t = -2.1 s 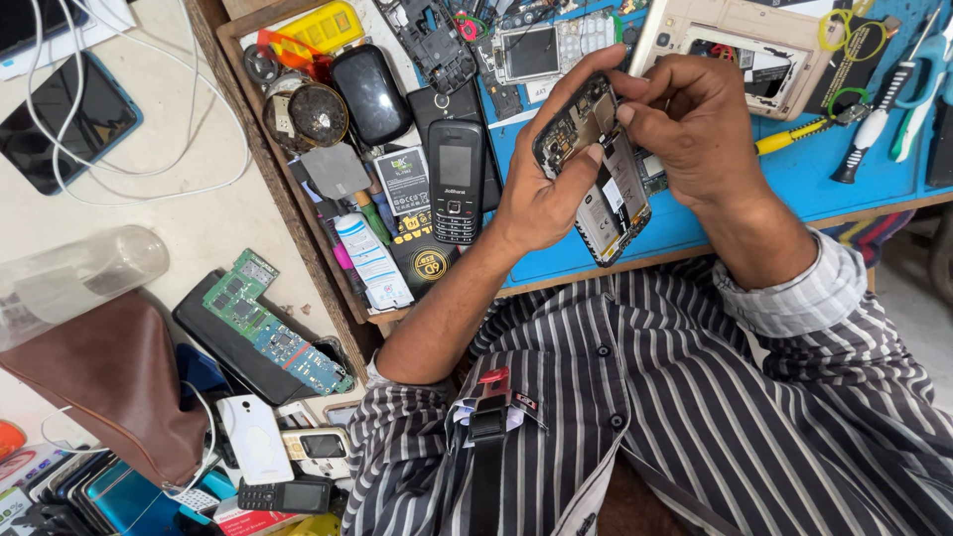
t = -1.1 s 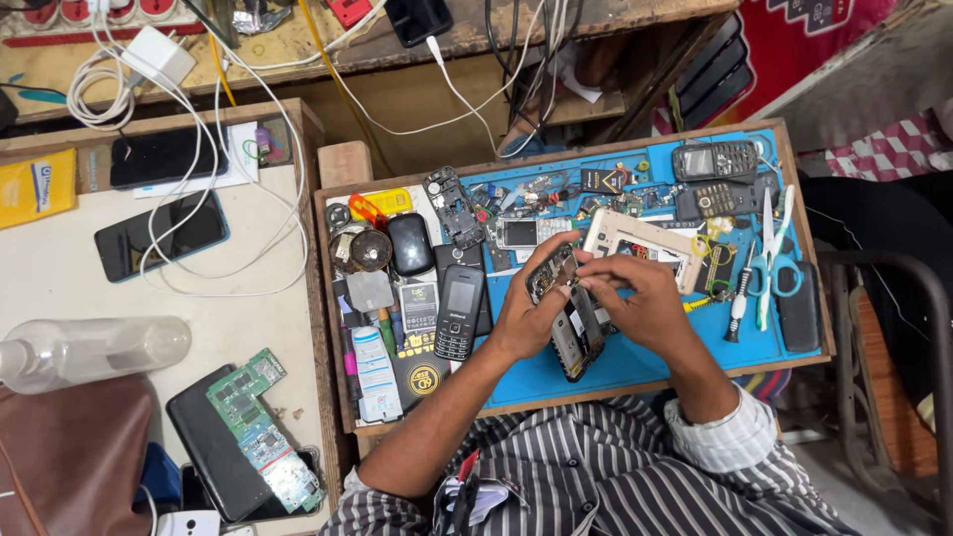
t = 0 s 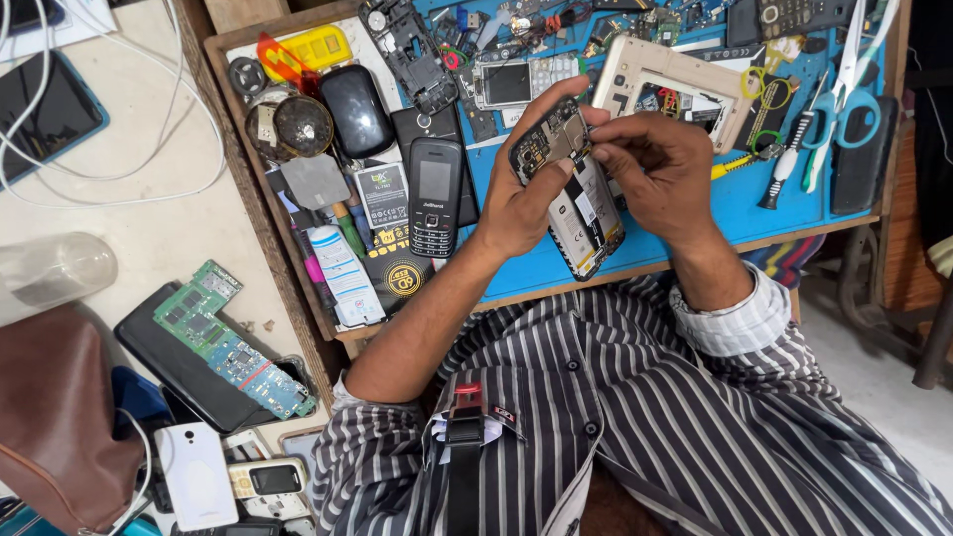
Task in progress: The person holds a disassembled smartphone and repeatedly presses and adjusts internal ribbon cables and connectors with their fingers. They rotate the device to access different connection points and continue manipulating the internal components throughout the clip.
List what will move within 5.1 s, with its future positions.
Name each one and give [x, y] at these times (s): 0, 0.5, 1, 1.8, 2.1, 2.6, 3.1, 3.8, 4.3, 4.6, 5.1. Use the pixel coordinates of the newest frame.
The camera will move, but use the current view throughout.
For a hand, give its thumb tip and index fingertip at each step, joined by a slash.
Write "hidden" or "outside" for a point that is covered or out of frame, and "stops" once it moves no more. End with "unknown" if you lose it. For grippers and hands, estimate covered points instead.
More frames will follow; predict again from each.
disassembled smartphone with exposed battery and circuit board: [567, 188] [567, 188] [550, 178] [565, 195] [564, 196] [570, 205] stops
left hand: [558, 173]/[575, 84] [551, 160]/[571, 78] [530, 157]/[549, 82] [556, 179]/[587, 99] [562, 184]/[588, 102] [571, 193]/[594, 113] [571, 195]/[592, 113] [571, 204]/[595, 121] stops
right hand: [599, 145]/[597, 131] [619, 166]/[608, 147] [629, 220]/[613, 194] [617, 178]/[626, 155] [611, 170]/[620, 155] [610, 157]/[614, 151] [607, 160]/[613, 153] [611, 165]/[608, 142] stops

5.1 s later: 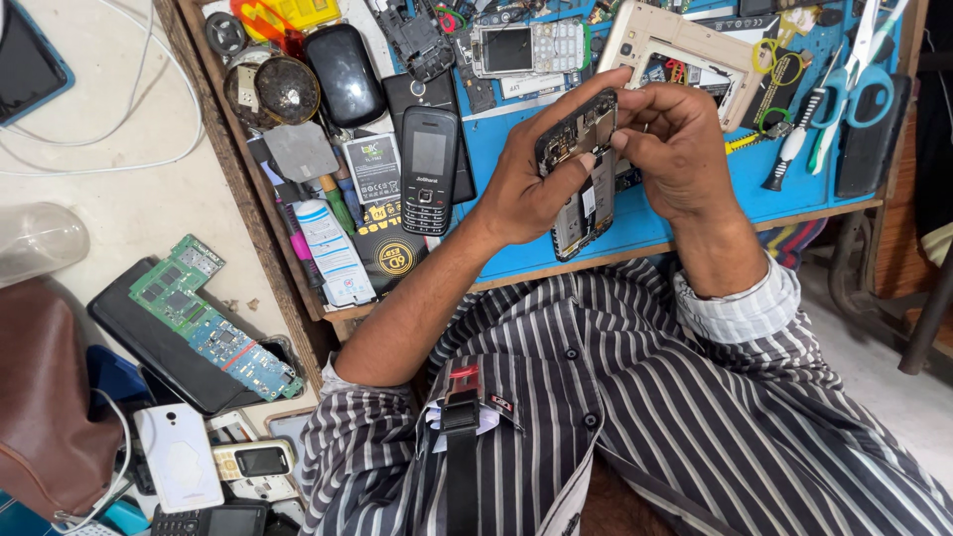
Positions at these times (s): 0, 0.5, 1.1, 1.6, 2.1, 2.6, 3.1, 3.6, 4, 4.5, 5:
disassembled smartphone with exposed battery and circuit board: [578, 174] [579, 174] [579, 152] [575, 157] [581, 148] [585, 146] [584, 149] [583, 151] [581, 136] [574, 147] [581, 143]
left hand: [575, 176]/[609, 81] [579, 168]/[613, 74] [599, 118]/[630, 35] [597, 117]/[623, 40] [603, 109]/[630, 27] [607, 109]/[634, 27] [604, 114]/[632, 32] [608, 114]/[634, 33] [596, 108]/[617, 27] [593, 110]/[616, 29] [596, 103]/[624, 20]
right hand: [616, 136]/[618, 104] [616, 128]/[621, 93] [617, 90]/[615, 63] [613, 91]/[609, 63] [617, 83]/[618, 61] [619, 84]/[615, 64] [619, 86]/[619, 65] [620, 89]/[619, 66] [621, 92]/[618, 61] [615, 95]/[615, 62] [616, 83]/[617, 55]

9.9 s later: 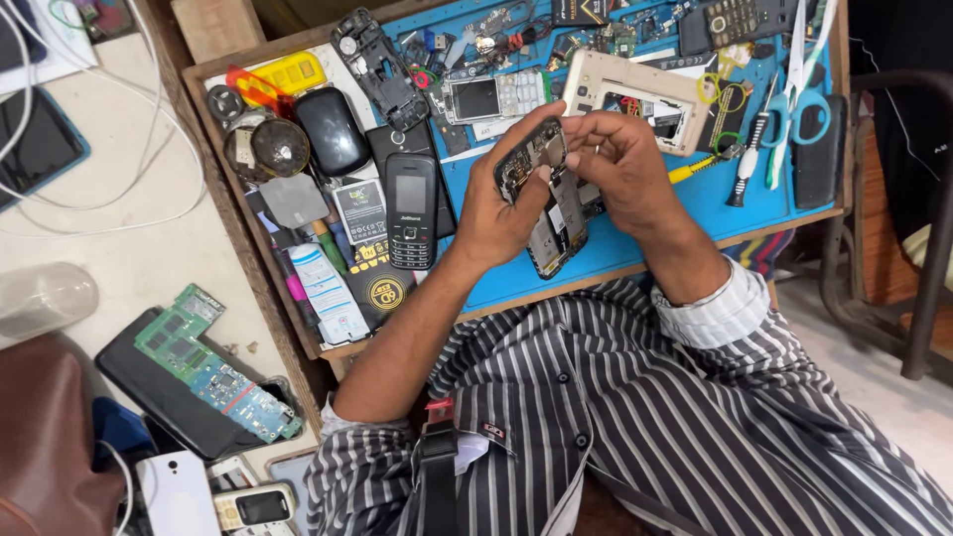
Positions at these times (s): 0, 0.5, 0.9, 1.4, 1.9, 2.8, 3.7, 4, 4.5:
left hand: [543, 175]/[556, 109] [543, 179]/[556, 111] [544, 179]/[557, 113] [548, 184]/[557, 115] [547, 184]/[551, 121] [548, 183]/[556, 114] [543, 191]/[557, 119] [529, 172]/[540, 111] [520, 169]/[537, 117]
right hand: [570, 160]/[564, 134] [573, 160]/[566, 136] [575, 161]/[570, 138] [577, 164]/[570, 142] [574, 162]/[570, 141] [579, 163]/[569, 143] [577, 170]/[571, 146] [574, 164]/[566, 155] [566, 169]/[565, 160]

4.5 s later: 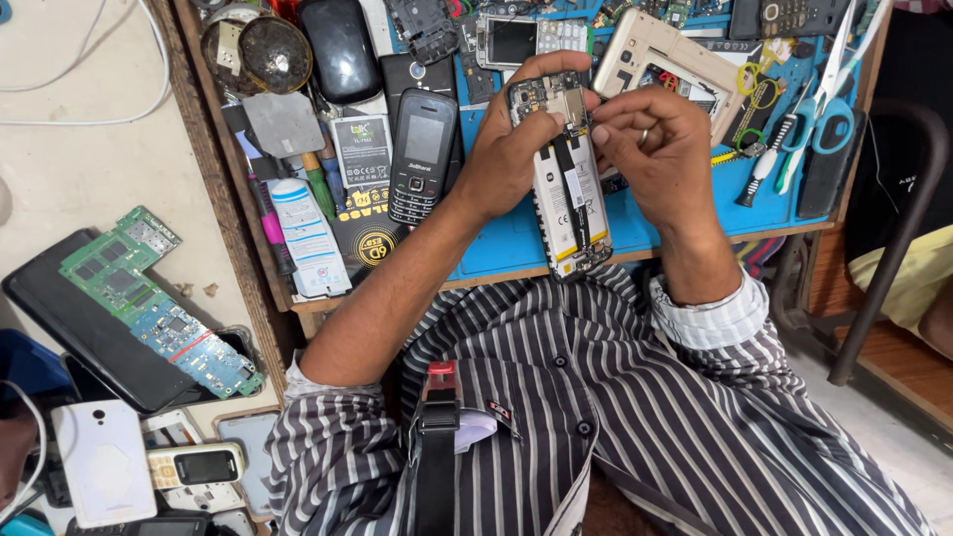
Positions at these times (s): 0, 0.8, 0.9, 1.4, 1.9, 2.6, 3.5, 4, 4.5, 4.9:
disassembled smartphone with exposed battery and circuit board: [561, 174] [565, 177] [565, 178] [551, 176] [548, 120] [564, 169] [565, 139] [568, 154] stops
left hand: [553, 120]/[583, 62] [565, 141]/[595, 72] [566, 140]/[596, 72] [550, 132]/[574, 72] [526, 70]/outside [571, 96]/[599, 38] [562, 110]/[586, 25] [571, 127]/[600, 42] [576, 134]/[604, 50] [571, 139]/[599, 55]
right hand: [598, 128]/[600, 118] [600, 136]/[600, 126] [601, 135]/[601, 125] [580, 135]/[572, 121] [701, 417]/[646, 405] [642, 402]/[625, 399] [637, 95]/[633, 85] [592, 112]/[596, 104] stops

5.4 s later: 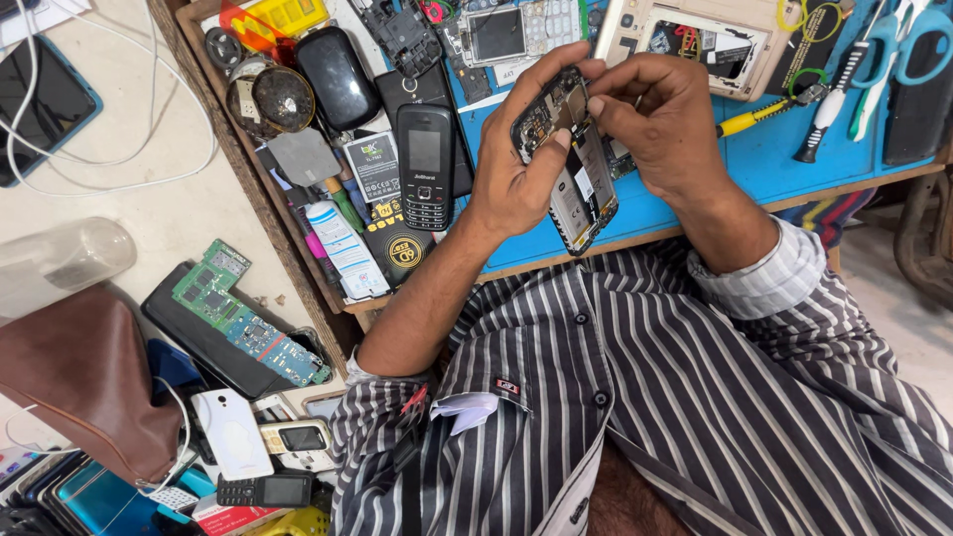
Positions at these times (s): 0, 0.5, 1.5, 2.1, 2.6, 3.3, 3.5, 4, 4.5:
disassembled smartphone with exposed battery and circuit board: [566, 161] [565, 160] [585, 153] [573, 157] stops
left hand: [557, 143]/[572, 56] [552, 137]/[568, 58] [579, 122]/[596, 31] [567, 126]/[589, 48] [564, 129]/[582, 52] stops

